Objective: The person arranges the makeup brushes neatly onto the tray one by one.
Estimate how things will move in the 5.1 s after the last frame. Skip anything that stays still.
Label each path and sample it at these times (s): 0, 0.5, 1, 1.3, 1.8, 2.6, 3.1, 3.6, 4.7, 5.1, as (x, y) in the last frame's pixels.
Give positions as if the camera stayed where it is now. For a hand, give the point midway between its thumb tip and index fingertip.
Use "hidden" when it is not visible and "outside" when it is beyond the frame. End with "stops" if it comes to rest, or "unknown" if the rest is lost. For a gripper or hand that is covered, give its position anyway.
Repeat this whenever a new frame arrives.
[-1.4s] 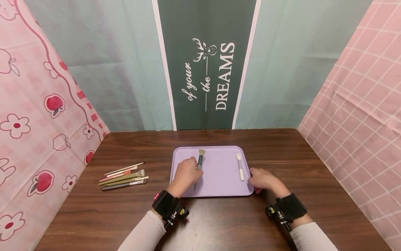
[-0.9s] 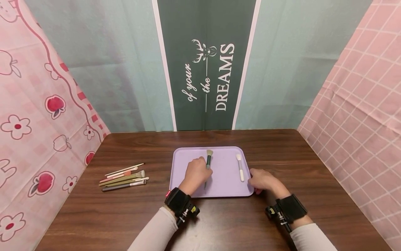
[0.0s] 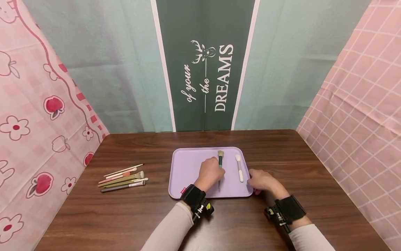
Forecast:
green makeup brush with large head: (220, 170) (226, 170) (228, 169) (230, 170) (232, 169) stops
left hand: (223, 171) (230, 171) (232, 170) (234, 170) (235, 168) stops

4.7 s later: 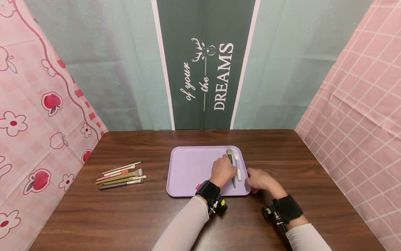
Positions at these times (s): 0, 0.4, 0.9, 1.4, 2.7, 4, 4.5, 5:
left hand: (236, 167) (235, 166) (235, 166) (228, 166) (187, 169) (138, 179) (131, 183) (129, 187)

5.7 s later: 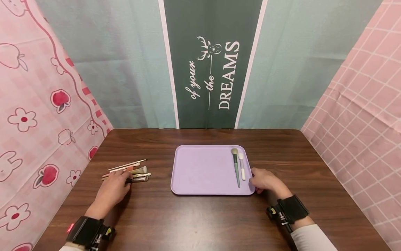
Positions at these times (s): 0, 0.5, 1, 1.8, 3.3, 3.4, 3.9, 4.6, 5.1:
dark gray makeup brush with silver ferrule: (127, 181) (127, 183) (136, 179) (154, 178) (179, 172) (182, 171) (194, 170) (206, 167) (214, 168)
left hand: (132, 184) (132, 185) (139, 181) (158, 177) (182, 171) (185, 171) (197, 169) (209, 167) (218, 168)

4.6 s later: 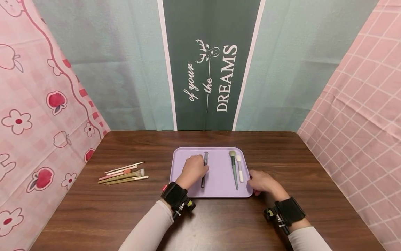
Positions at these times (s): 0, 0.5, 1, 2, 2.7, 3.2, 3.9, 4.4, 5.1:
dark gray makeup brush with silver ferrule: (204, 169) (212, 170) (222, 172) (227, 171) stops
left hand: (208, 169) (216, 170) (226, 171) (231, 171) (230, 167) (230, 166) (225, 167) (215, 169) (195, 167)

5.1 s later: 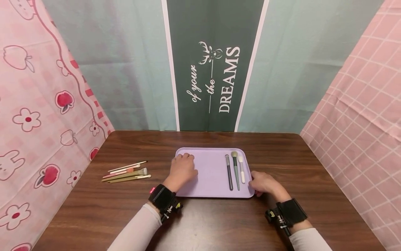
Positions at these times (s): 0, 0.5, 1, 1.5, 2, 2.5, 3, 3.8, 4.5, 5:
left hand: (197, 167) (177, 167) (156, 169) (143, 174) (137, 178) (136, 182) stops

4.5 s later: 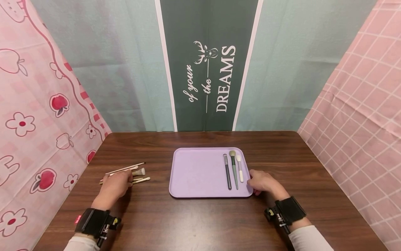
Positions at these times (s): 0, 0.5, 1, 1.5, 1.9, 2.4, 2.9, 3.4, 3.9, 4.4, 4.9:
thin olive makeup brush with white tip: (128, 183) (131, 182) (137, 181) (143, 180) (150, 178) (157, 176) (166, 173) (171, 173) (178, 172) (182, 171) (187, 170)
left hand: (132, 186) (134, 184) (140, 181) (147, 180) (151, 179) (159, 177) (167, 174) (173, 172) (180, 171) (184, 170) (190, 170)

